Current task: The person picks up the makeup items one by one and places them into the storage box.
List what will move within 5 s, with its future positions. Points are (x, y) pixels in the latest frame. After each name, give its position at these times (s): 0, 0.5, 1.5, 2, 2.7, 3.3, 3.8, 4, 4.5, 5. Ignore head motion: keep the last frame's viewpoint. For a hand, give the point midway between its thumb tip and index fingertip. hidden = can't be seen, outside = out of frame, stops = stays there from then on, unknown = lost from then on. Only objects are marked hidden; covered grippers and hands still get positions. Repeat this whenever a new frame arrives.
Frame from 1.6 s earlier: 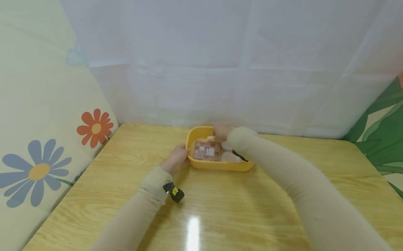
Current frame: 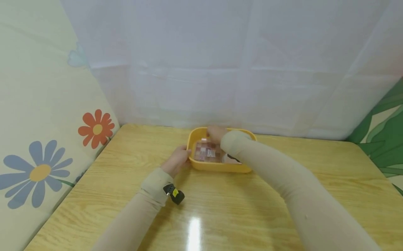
right hand: (211, 140) (214, 135) (230, 129) (236, 131) (249, 136) (258, 141) (265, 143) (267, 144) (270, 148) (275, 152)

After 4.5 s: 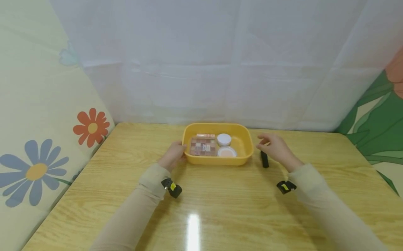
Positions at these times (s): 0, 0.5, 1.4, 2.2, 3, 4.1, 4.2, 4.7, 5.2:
black lipstick tube: (264, 159) (264, 159) (264, 158) (265, 158) (267, 156) (260, 145) (258, 144) (251, 142) (246, 138)
right hand: (260, 141) (265, 145) (267, 153) (267, 159) (269, 158) (262, 142) (260, 142) (253, 137) (248, 135)

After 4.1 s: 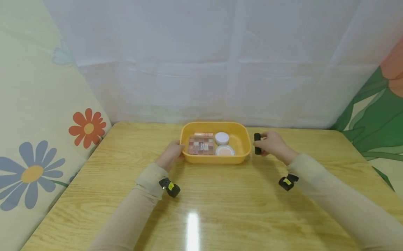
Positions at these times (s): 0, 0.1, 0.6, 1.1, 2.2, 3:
black lipstick tube: (258, 144) (256, 143) (249, 140) (244, 137) (238, 137) (237, 136)
right hand: (260, 141) (258, 140) (251, 136) (246, 134) (237, 136) (237, 134)

